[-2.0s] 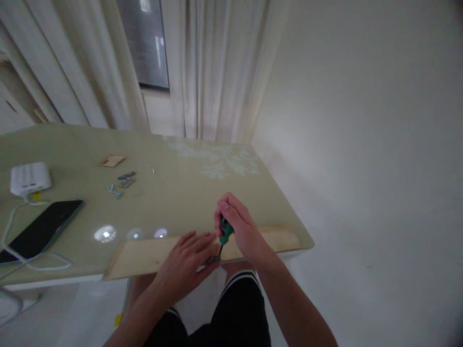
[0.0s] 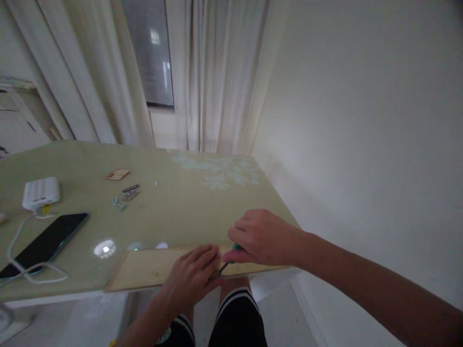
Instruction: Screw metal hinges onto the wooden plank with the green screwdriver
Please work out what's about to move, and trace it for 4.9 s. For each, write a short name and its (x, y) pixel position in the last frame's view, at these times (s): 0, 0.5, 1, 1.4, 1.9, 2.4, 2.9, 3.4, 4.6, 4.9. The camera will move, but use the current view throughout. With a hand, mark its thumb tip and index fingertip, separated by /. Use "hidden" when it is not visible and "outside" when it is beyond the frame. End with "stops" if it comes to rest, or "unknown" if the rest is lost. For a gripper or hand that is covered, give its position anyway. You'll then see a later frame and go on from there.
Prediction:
green-handled screwdriver: (234, 251) (236, 262) (229, 265) (212, 278) (219, 267) (226, 249) (234, 246) (219, 272) (232, 246) (233, 246)
right hand: (220, 259)/(237, 243) (233, 266)/(240, 256) (226, 266)/(234, 258) (218, 276)/(226, 277) (215, 256)/(227, 253) (218, 250)/(234, 244) (231, 262)/(246, 249) (222, 264)/(231, 253) (221, 229)/(233, 238) (224, 245)/(229, 239)

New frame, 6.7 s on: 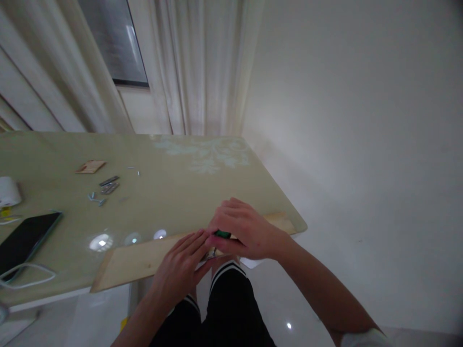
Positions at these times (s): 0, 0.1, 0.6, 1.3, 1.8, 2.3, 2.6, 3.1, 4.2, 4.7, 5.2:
green-handled screwdriver: (221, 234) (221, 229) (220, 226) (221, 227) (213, 239) (215, 249) (218, 227) (216, 225) hidden (212, 243) (212, 245)
left hand: (216, 259)/(215, 243) (215, 259)/(215, 241) (214, 259)/(215, 241) (214, 258)/(215, 241) (213, 260)/(213, 249) (208, 260)/(214, 257) (210, 260)/(214, 251) (207, 260)/(213, 251) stops
right hand: (204, 241)/(214, 234) (203, 233)/(219, 224) (201, 228)/(214, 220) (206, 224)/(214, 218) (204, 239)/(208, 236) (201, 248)/(208, 242) (199, 224)/(213, 216) (197, 224)/(209, 212) (199, 238)/(202, 231) (203, 243)/(204, 237) (206, 246)/(207, 240)

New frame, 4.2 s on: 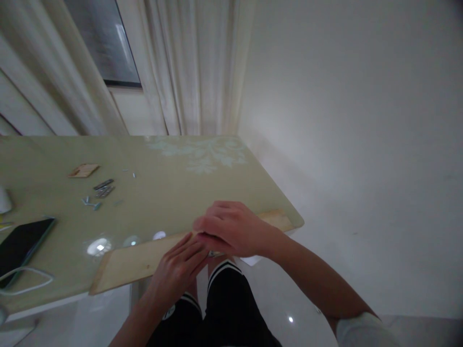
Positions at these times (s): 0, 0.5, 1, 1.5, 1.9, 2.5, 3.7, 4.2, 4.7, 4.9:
green-handled screwdriver: hidden (209, 242) (209, 244) (215, 237) (214, 234) (216, 235) (214, 252) stops
right hand: (197, 237)/(199, 231) (200, 242)/(202, 237) (204, 246)/(205, 239) (209, 238)/(207, 232) (198, 240)/(209, 229) (205, 236)/(207, 229) (198, 235)/(207, 226) (200, 233)/(205, 225) (198, 238)/(203, 229) (196, 241)/(205, 229)

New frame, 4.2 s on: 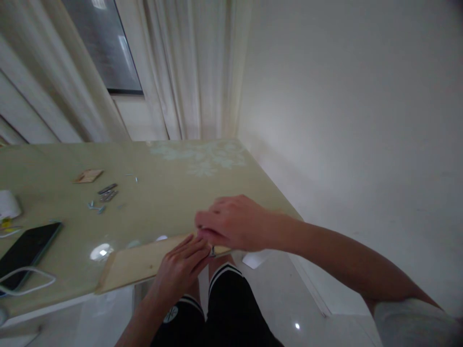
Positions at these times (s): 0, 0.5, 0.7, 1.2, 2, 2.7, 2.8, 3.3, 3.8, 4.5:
green-handled screwdriver: (213, 249) (212, 252) (212, 251) (213, 247) (213, 251) (215, 226) (213, 244) (210, 247) (207, 250) (226, 228)
right hand: (200, 232)/(205, 225) (198, 236)/(203, 228) (196, 240)/(205, 228) (200, 234)/(208, 225) (202, 236)/(199, 230) (199, 224)/(211, 212) (198, 231)/(204, 222) (199, 237)/(200, 231) (197, 256)/(196, 241) (216, 226)/(240, 215)

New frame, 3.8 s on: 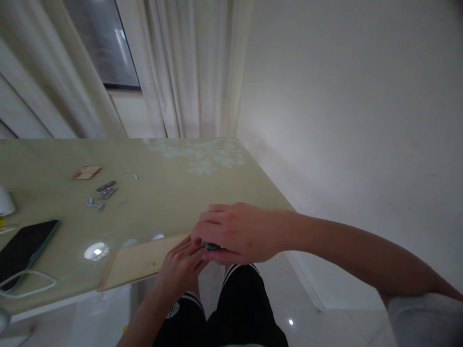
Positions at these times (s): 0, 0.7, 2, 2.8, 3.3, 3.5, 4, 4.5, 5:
green-handled screwdriver: (212, 246) (229, 225) (219, 228) (219, 225) (219, 223) (219, 222) (221, 215) (225, 217) (228, 225)
right hand: (204, 251)/(201, 238) (220, 223)/(243, 213) (210, 232)/(220, 217) (203, 247)/(216, 246) (192, 247)/(200, 245) (186, 209)/(198, 197) (196, 206)/(203, 219) (208, 205)/(217, 209) (220, 228)/(215, 203)

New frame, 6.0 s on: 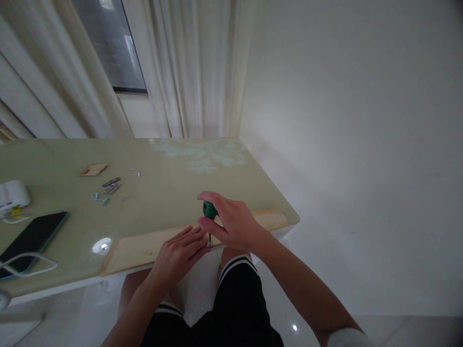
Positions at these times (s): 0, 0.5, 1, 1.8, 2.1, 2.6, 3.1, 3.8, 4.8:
left hand: (207, 248)/(210, 239) (207, 248)/(210, 239) (208, 248)/(210, 239) (212, 245)/(211, 241) (213, 243)/(213, 244) (212, 240)/(212, 242) stops
right hand: (201, 220)/(197, 200) (199, 215)/(201, 203) (207, 214)/(204, 205) (202, 213)/(202, 202) (208, 216)/(204, 205) (208, 216)/(208, 208) (198, 226)/(205, 215) (202, 218)/(202, 210) (203, 223)/(203, 215)

